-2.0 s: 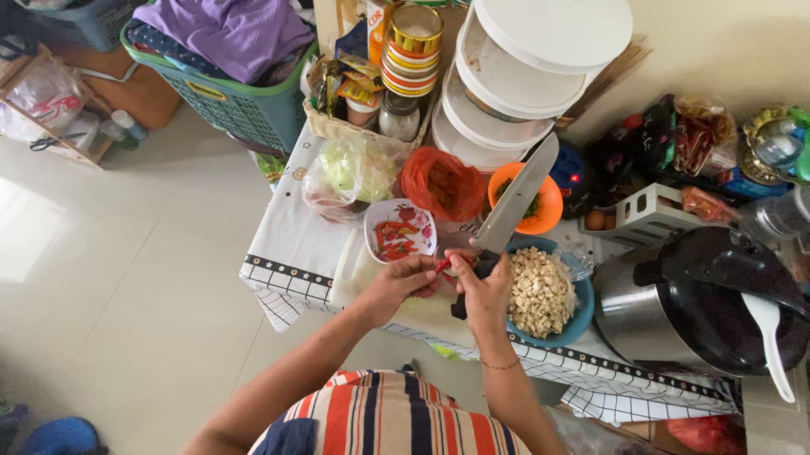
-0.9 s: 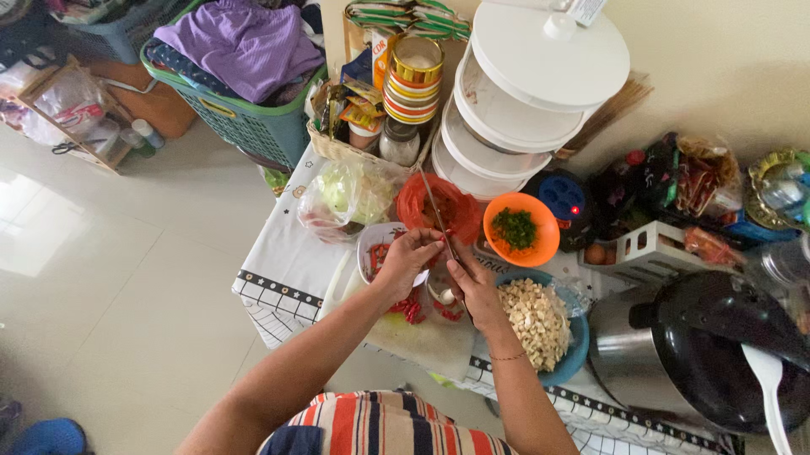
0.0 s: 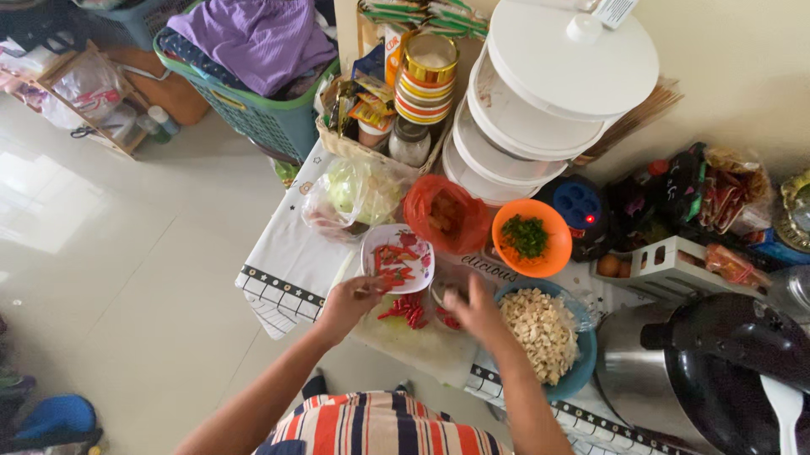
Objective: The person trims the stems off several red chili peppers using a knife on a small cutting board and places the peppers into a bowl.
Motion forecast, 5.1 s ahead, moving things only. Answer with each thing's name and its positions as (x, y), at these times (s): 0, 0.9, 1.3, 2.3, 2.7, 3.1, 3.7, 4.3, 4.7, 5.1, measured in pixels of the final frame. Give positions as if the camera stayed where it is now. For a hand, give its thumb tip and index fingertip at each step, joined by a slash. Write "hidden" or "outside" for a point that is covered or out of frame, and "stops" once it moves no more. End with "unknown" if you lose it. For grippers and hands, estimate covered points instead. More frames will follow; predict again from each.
large kitchen knife with black handle: hidden (406, 331) (404, 342) (387, 333) (389, 334) (393, 323) (383, 320) (456, 311) (474, 275) (485, 336)
long red chili pepper: (376, 289) (385, 304) (384, 303) (378, 308) (381, 308) hidden hidden hidden hidden hidden
left hand: (379, 297)/(382, 287) (375, 314)/(380, 304) (372, 311)/(381, 303) (368, 317)/(369, 310) (369, 314)/(370, 312) (363, 314)/(361, 305) (347, 292)/(346, 284) (432, 272)/(430, 264) (427, 281)/(417, 262) (442, 310)/(425, 286)
right hand: (440, 288)/(463, 262) (414, 366)/(419, 344) (412, 381)/(413, 355) (401, 371)/(409, 362) (405, 377)/(408, 368) (410, 362)/(419, 354) (396, 363)/(406, 349) (446, 365)/(456, 350) (470, 322)/(481, 311) (480, 378)/(488, 365)

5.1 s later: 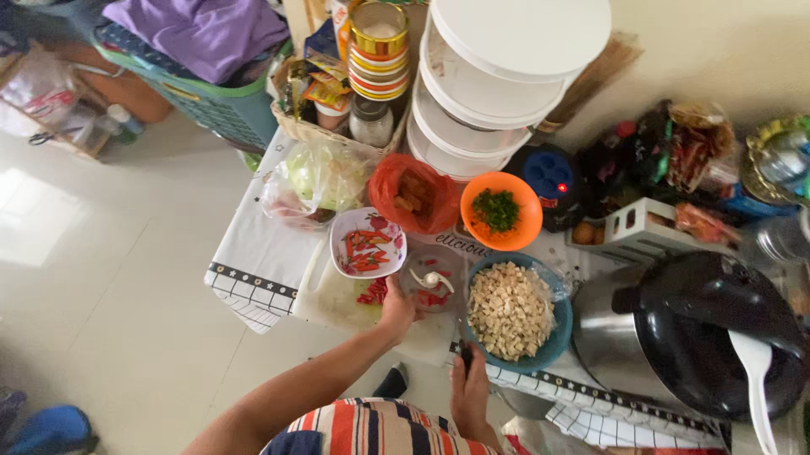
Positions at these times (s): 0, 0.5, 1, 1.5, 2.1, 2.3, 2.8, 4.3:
large kitchen knife with black handle: (463, 316) (460, 319) (439, 292) (409, 303) stops
clear chopper bowl with white blade: (430, 281) (397, 312) (336, 378) (341, 386) (350, 373) (349, 372) (348, 371) (380, 346)
pile of cut red chili pieces: (373, 292) (373, 292) (373, 292) (373, 292) (363, 308) (357, 308) hidden (416, 284)
left hand: (418, 294)/(401, 271) (375, 334)/(357, 309) (313, 403)/(306, 379) (321, 400)/(315, 376) (332, 387)/(324, 362) (331, 383)/(325, 358) (328, 379)/(327, 354) (360, 351)/(358, 334)
right hand: (459, 359)/(468, 344) (462, 364)/(472, 339) (438, 342)/(441, 307) (372, 319)/(399, 287) (351, 305)/(371, 290) (342, 305)/(361, 289) (335, 306)/(341, 302) (404, 324)/(405, 315)

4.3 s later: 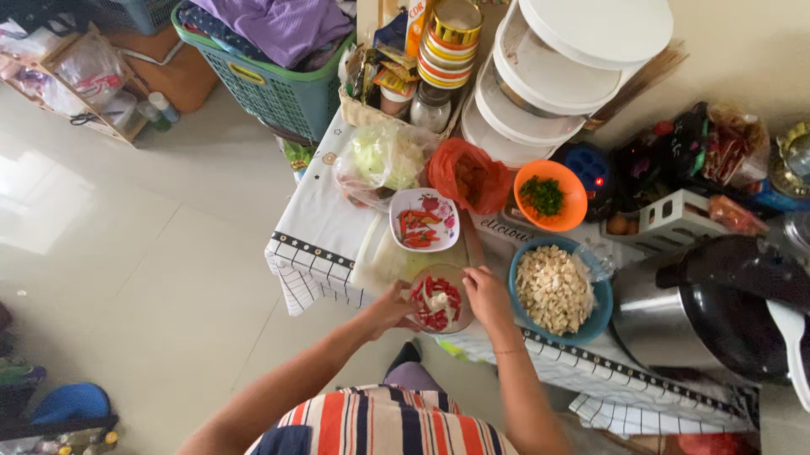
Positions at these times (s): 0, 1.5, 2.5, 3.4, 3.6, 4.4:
clear chopper bowl with white blade: (439, 300) (468, 240) stops
white floral bowl of chilies: (424, 220) (404, 238) (406, 231) stops
small orange-red chili pepper: hidden hidden (443, 221) (482, 226) (486, 225) hidden
left hand: (421, 303)/(414, 292) (364, 250)/(358, 231) (444, 228)/(442, 220) (479, 230)/(473, 227) (480, 230)/(475, 225) (409, 193)/(412, 188)
right hand: (464, 278)/(464, 272) (408, 247)/(409, 241) (456, 225)/(457, 219) (489, 227)/(487, 227) (490, 227)/(488, 228) (477, 206)/(481, 205)

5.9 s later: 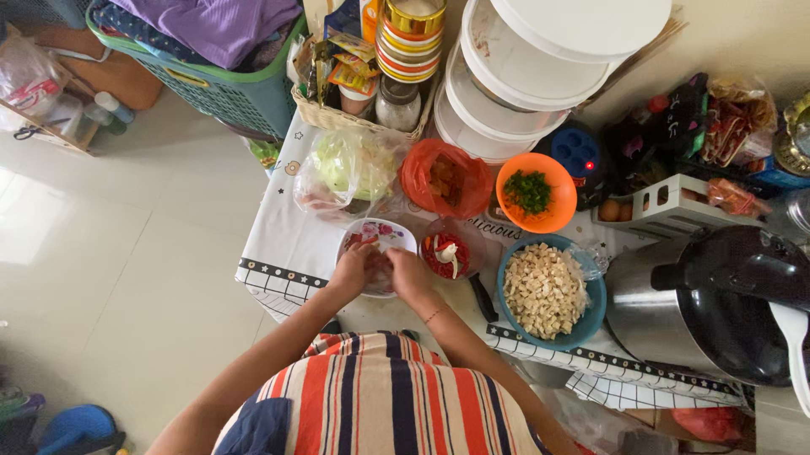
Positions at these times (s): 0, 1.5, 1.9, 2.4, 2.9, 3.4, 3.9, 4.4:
small red chili pepper: (381, 257) (448, 252) hidden hidden hidden hidden hidden hidden
small yellow-orange chili pepper: hidden hidden hidden hidden (380, 261) (417, 247) (437, 261) (446, 269)
left hand: (373, 270)/(376, 247) (440, 268)/(449, 250) (396, 256)/(401, 243) (362, 268)/(360, 248) (376, 265)/(374, 248) (420, 257)/(417, 242) (432, 265)/(439, 256) (442, 273)/(449, 266)
right hand: (385, 264)/(386, 260) (477, 247)/(477, 245) (466, 183)/(471, 171) (373, 266)/(368, 253) (379, 267)/(385, 264) (426, 250)/(428, 237) (448, 261)/(446, 261) (454, 274)/(450, 273)

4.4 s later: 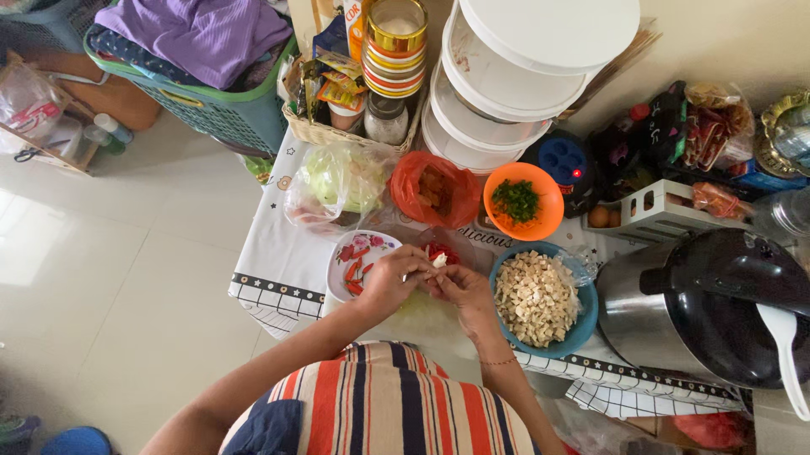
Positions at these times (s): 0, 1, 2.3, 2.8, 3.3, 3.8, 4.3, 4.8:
small yellow-orange chili pepper: (432, 273) (424, 253) stops
small red chili pepper: hidden hidden (394, 275) (411, 278) (431, 275) hidden hidden hidden
left hand: (426, 277)/(432, 270) (353, 258)/(363, 241) (394, 280)/(392, 275) (405, 285)/(406, 281) (436, 285)/(435, 274) (413, 274)/(423, 255) (341, 263)/(346, 247) (362, 261)/(357, 250)
right hand: (439, 278)/(436, 276) (447, 184)/(441, 172) (398, 278)/(399, 276) (419, 281)/(415, 282) (450, 272)/(453, 268) (474, 206)/(480, 205) (363, 266)/(353, 252) (377, 254)/(379, 251)

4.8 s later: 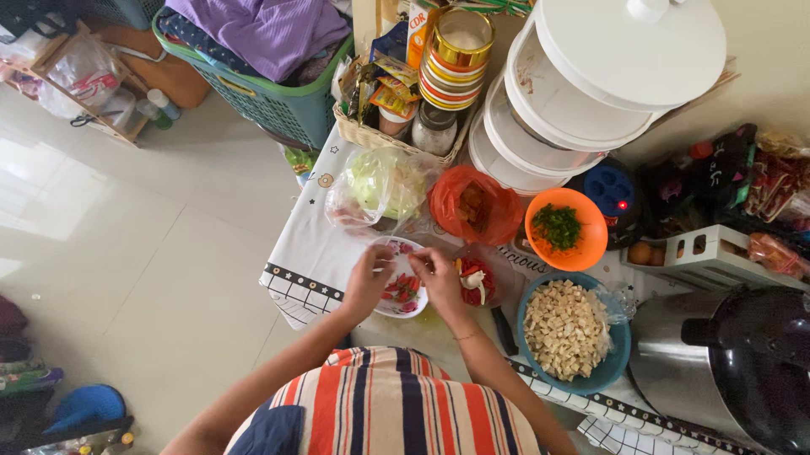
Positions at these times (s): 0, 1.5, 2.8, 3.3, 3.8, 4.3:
small red chili pepper: hidden hidden (435, 269) (468, 268) hidden hidden
left hand: (394, 266)/(390, 255) (396, 260)/(407, 247) (430, 275)/(428, 271) (464, 278)/(468, 272) (390, 266)/(404, 248) (375, 283)/(384, 269)
right hand: (410, 262)/(412, 259) (480, 211)/(488, 195) (441, 275)/(441, 269) (508, 266)/(505, 264) (478, 211)/(477, 201) (395, 293)/(395, 281)

